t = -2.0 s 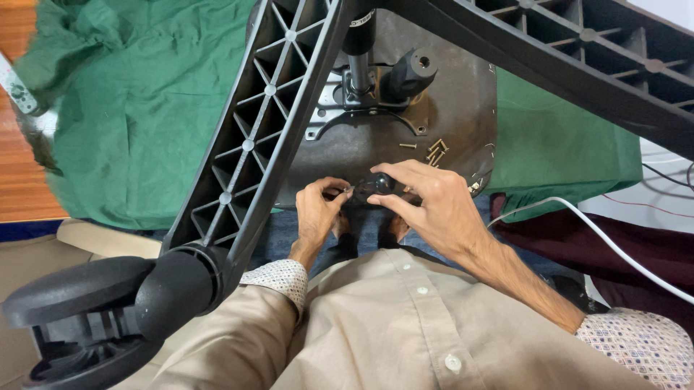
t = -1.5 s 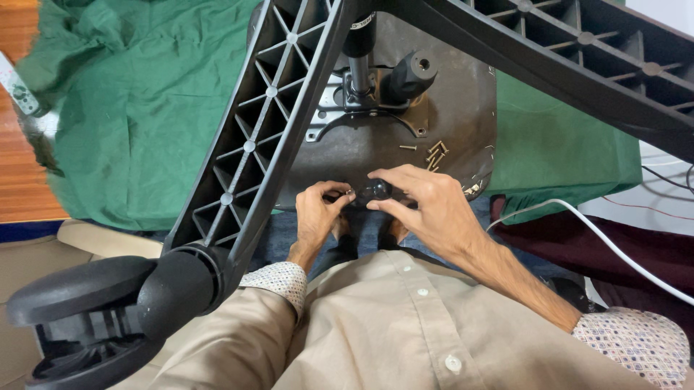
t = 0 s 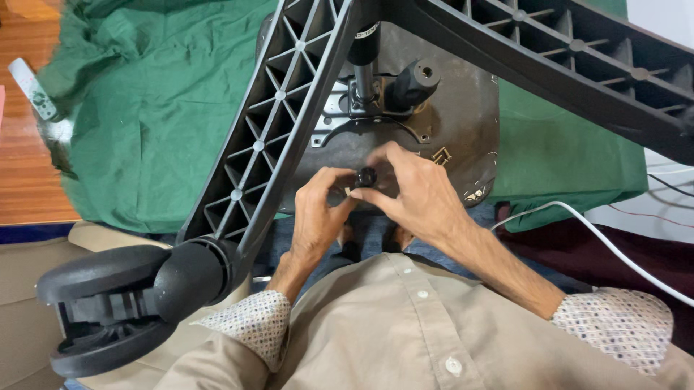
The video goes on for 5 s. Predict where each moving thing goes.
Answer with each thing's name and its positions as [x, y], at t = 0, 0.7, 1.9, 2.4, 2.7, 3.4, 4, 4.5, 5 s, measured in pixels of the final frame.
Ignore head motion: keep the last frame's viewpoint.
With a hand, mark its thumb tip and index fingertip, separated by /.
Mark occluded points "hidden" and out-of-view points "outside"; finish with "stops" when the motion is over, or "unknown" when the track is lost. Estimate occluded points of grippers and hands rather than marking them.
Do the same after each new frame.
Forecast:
black-handled screwdriver: [365, 178] [364, 177] [366, 178] [366, 181] [366, 185] [367, 210] [369, 212] [373, 206] [375, 207]
left hand: [357, 192]/[353, 170] [362, 195]/[355, 168] [364, 195]/[357, 168] [361, 195]/[360, 168] [364, 201]/[360, 168] [353, 190]/[367, 202] stops
right hand: [357, 194]/[376, 163] [360, 194]/[377, 163] [365, 199]/[371, 161] [359, 199]/[374, 162] [367, 198]/[358, 170] [370, 220]/[354, 202] [372, 227]/[358, 199] [372, 225]/[370, 196] [368, 222]/[384, 197]

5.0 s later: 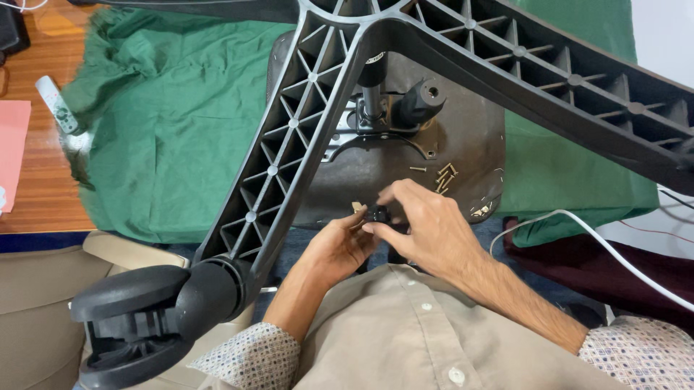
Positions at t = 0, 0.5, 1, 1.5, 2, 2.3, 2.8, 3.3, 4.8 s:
black-handled screwdriver: [378, 214] [384, 216] [384, 210] [377, 210] [375, 207] [375, 207] [373, 202] [364, 209] [382, 207]
right hand: [371, 230]/[387, 206] [376, 230]/[397, 209] [381, 224]/[390, 199] [376, 223]/[380, 200] [380, 218]/[377, 196] [372, 221]/[386, 197] [368, 214]/[384, 193] [368, 217]/[361, 197] [374, 216]/[392, 198]

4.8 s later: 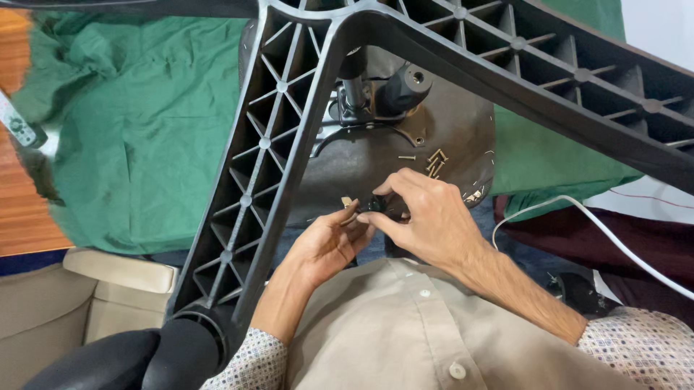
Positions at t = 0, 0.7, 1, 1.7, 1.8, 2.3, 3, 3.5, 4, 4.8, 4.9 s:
black-handled screwdriver: [374, 204] [373, 215] [370, 229] [371, 221] [372, 223] [365, 226] [370, 230] [373, 226] [373, 224] [362, 234] [364, 231]
left hand: [354, 200]/[361, 207] [357, 204]/[371, 212] [352, 212]/[370, 216] [353, 214]/[371, 216] [355, 213]/[368, 215] [347, 216]/[367, 217] [352, 212]/[368, 219] [355, 217]/[370, 220] [355, 212]/[369, 214] [355, 200]/[373, 219] [351, 202]/[374, 217]
right hand: [367, 216]/[384, 196] [361, 234]/[368, 207] [366, 245]/[357, 223] [361, 238]/[379, 216] [363, 241]/[386, 221] [360, 247]/[377, 224] [360, 252]/[382, 229] [364, 240]/[391, 224] [366, 243]/[390, 219] [364, 258]/[351, 226] [367, 253]/[359, 222]

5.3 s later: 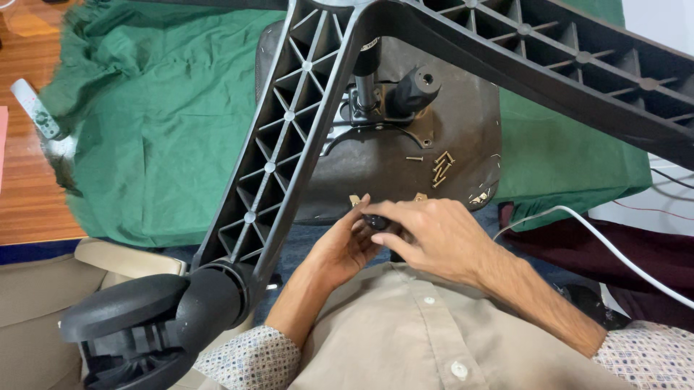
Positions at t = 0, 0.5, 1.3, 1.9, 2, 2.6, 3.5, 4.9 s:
left hand: [366, 198]/[381, 214] [364, 203]/[379, 210] [356, 209]/[376, 213] [358, 206]/[377, 210] [363, 208]/[375, 214] [367, 205]/[379, 215] [363, 203]/[384, 212] [370, 210]/[382, 213]
right hand: [377, 240]/[366, 207] [380, 242]/[377, 211] [378, 239]/[382, 210] [375, 228]/[397, 214] [374, 235]/[393, 210] [378, 230]/[390, 200] [382, 227]/[398, 214] [380, 236]/[385, 209]

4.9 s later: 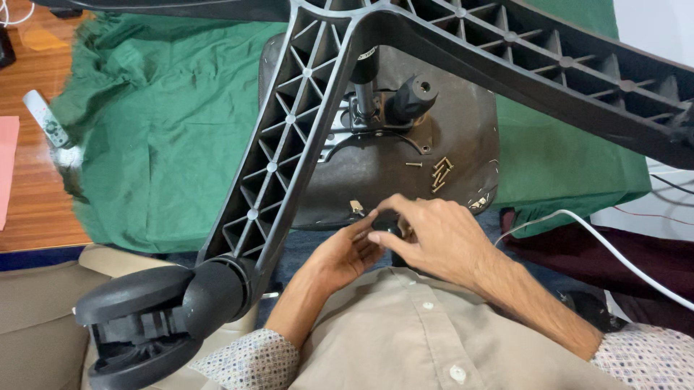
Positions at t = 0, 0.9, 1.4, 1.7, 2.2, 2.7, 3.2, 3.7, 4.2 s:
left hand: [369, 215]/[381, 218] [356, 209]/[373, 211] stops
right hand: [378, 239]/[383, 213] [379, 233]/[390, 211] [379, 248]/[373, 219] [372, 242]/[396, 217] [371, 237]/[401, 217] [374, 236]/[397, 211] [381, 236]/[399, 214] [382, 241]/[393, 215] [377, 244]/[384, 217]

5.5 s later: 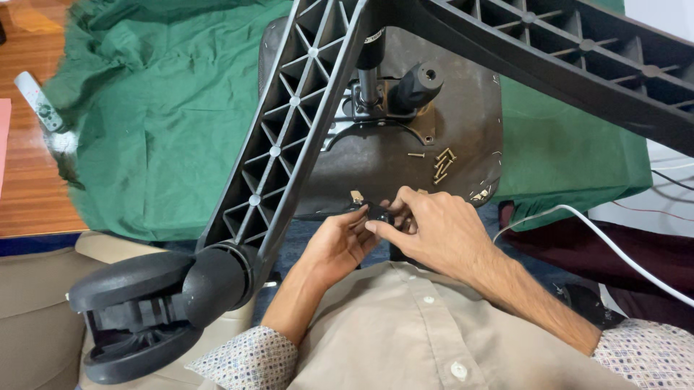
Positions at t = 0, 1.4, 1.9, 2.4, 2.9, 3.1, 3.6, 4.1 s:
left hand: [362, 205]/[378, 206] [369, 209]/[382, 217] [366, 208]/[379, 213] [366, 228]/[355, 200] [370, 219]/[367, 195] [375, 236]/[369, 199] [374, 228]/[368, 193] [369, 224]/[368, 192]
right hand: [374, 228]/[400, 213] [384, 244]/[376, 209] [379, 240]/[385, 208] [372, 231]/[396, 206] [380, 229]/[367, 200] [377, 234]/[375, 207] [380, 224]/[370, 200] [382, 230]/[367, 204]

